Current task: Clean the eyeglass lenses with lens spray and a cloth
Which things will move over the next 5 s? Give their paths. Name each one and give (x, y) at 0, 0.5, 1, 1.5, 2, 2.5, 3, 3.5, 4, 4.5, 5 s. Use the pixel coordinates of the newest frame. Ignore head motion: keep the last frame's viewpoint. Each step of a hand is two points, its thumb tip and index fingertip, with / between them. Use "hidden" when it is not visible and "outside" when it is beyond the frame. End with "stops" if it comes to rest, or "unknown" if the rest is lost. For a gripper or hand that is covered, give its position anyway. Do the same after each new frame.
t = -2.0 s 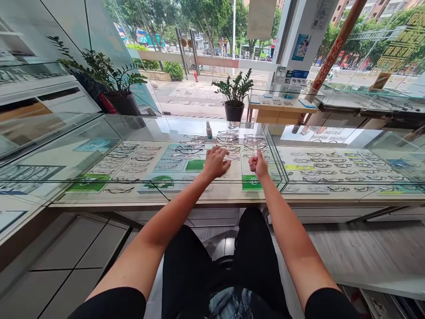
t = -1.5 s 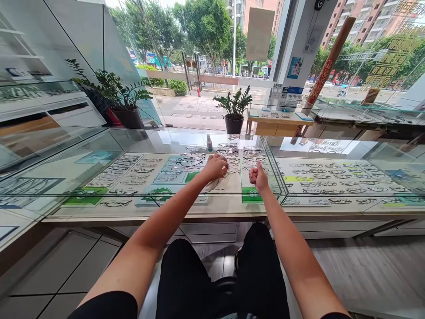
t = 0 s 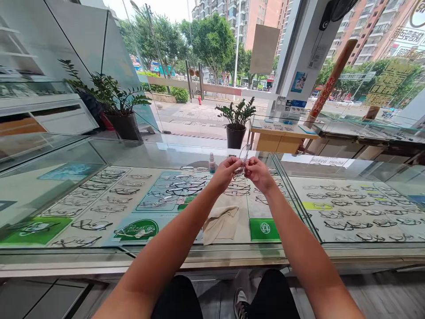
left hand: (243, 161)/(239, 165) (245, 164)/(239, 168) (245, 165)/(239, 168) (245, 166)/(238, 169) (243, 165)/(236, 167) (243, 166)/(237, 169) (243, 165)/(237, 168) (244, 167)/(237, 169) (238, 160)/(231, 162) (241, 164)/(238, 164) (228, 169)/(221, 159)
right hand: (247, 168)/(253, 165) (248, 167)/(258, 164) (245, 168)/(256, 165) (244, 169)/(255, 166) (250, 166)/(251, 162) (257, 158)/(255, 157) (245, 162)/(251, 154) (252, 167)/(249, 154) (248, 169)/(246, 161) (236, 169)/(234, 164) (244, 166)/(241, 164)

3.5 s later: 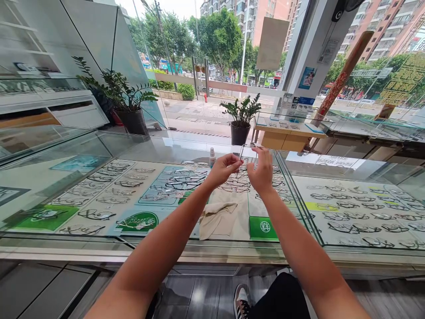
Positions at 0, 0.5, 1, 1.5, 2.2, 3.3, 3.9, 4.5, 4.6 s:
small lens spray bottle: (212, 157) (212, 157) (212, 157) (212, 157) (217, 150) (219, 160) (222, 161) (227, 162) (227, 161)
left hand: (244, 162)/(238, 165) (238, 155)/(231, 158) (242, 160)/(239, 160) (229, 165)/(222, 155) (226, 155)/(221, 142) (211, 134)/(216, 160) (223, 141)/(224, 164) (231, 149)/(227, 169) (230, 148)/(228, 168)
right hand: (253, 163)/(251, 150) (249, 166)/(247, 157) (237, 164)/(235, 159) (244, 161)/(242, 159) (247, 160)/(244, 158) (245, 161)/(241, 160) (243, 161)/(237, 167) (238, 165)/(235, 172) (239, 165)/(235, 172)

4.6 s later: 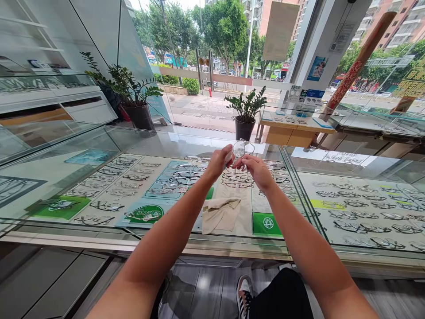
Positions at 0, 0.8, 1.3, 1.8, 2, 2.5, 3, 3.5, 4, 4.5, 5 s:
thin-framed eyeglasses: (243, 153) (250, 157) (252, 155) (251, 157) (252, 157) (253, 154) (253, 157) (248, 163) (247, 161) (253, 154) (263, 146)
small lens spray bottle: (228, 156) (216, 143) (219, 152) (218, 153) (217, 157) stops
beige cleaning cloth: (221, 215) (221, 215) (221, 215) (221, 215) (221, 215) (221, 215) (222, 231) (230, 226) (220, 221) (216, 172) (246, 162)
left hand: (233, 143)/(231, 164) (221, 138)/(222, 149) (220, 160)/(219, 154) (219, 163)/(217, 151) (221, 159)/(217, 145) (240, 219)/(237, 215) (217, 238)/(225, 239) (218, 204)/(217, 216) (222, 180)/(209, 195) (222, 139)/(213, 151) (247, 140)/(238, 149)
right hand: (242, 160)/(238, 167) (254, 151)/(247, 155) (252, 150)/(248, 155) (253, 149)/(248, 155) (253, 148)/(248, 155) (256, 145)/(251, 152) (255, 152)/(250, 156) (249, 158)/(244, 164) (247, 158)/(242, 164) (254, 149)/(248, 155) (263, 143)/(257, 148)

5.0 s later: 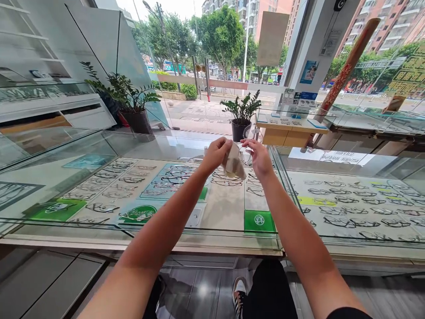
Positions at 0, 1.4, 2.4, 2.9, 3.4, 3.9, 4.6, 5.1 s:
thin-framed eyeglasses: (249, 145) (245, 147) (243, 146) (241, 147) (242, 147) (241, 146) (241, 146) (237, 145)
left hand: (234, 141)/(227, 149) (239, 150)/(233, 156) (241, 156)/(244, 155) (244, 164)/(241, 168) (242, 162)/(241, 167) (247, 163)/(242, 162) (247, 159)/(244, 161) (245, 155)/(241, 158)
right hand: (248, 143)/(243, 147) (241, 146)/(240, 150) (242, 145)/(239, 150) (241, 147)/(240, 153) (242, 148)/(242, 154) (239, 148)/(239, 154) (240, 147)/(239, 152) (240, 144)/(232, 152)

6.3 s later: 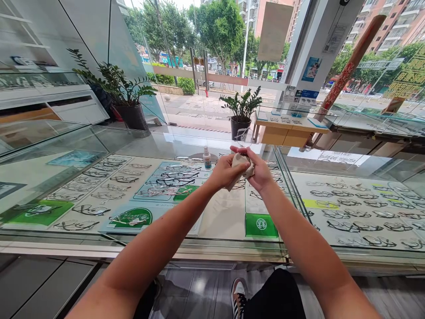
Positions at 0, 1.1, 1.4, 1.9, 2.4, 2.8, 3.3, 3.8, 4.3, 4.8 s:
beige cleaning cloth: (241, 167) (244, 169) (243, 165) (243, 171) (240, 172) (239, 171) (243, 168) (243, 171) (242, 171) (231, 155)
left hand: (252, 164)/(244, 168) (249, 154)/(241, 168) (254, 168)/(248, 167) (247, 153)/(237, 169) (251, 158)/(243, 169) (253, 169)/(245, 171) (251, 170)/(245, 171) (251, 159)/(242, 170) (249, 154)/(238, 169) (226, 134)/(232, 150)

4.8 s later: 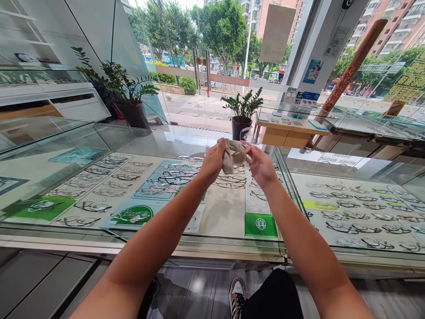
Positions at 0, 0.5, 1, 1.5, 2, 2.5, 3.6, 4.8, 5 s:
thin-framed eyeglasses: (245, 145) (236, 149) (237, 149) (236, 150) (235, 151) (235, 152) (235, 151) (232, 155) (232, 155)
beige cleaning cloth: (232, 155) (231, 158) (233, 159) (232, 159) (229, 161) (229, 163) (232, 159) (228, 161) (228, 162)
left hand: (227, 134)/(233, 149) (232, 140)/(234, 152) (241, 151)/(238, 149) (239, 148)/(237, 151) (234, 140)/(233, 156) (240, 146)/(233, 154) (243, 151)/(239, 158) (239, 143)/(234, 158) (236, 141)/(233, 159)
right hand: (250, 145)/(247, 154) (238, 153)/(238, 162) (240, 152)/(240, 161) (238, 154)/(239, 163) (235, 158)/(236, 168) (234, 158)/(236, 168) (238, 156)/(240, 164) (231, 161)/(231, 170) (231, 162)/(230, 170)

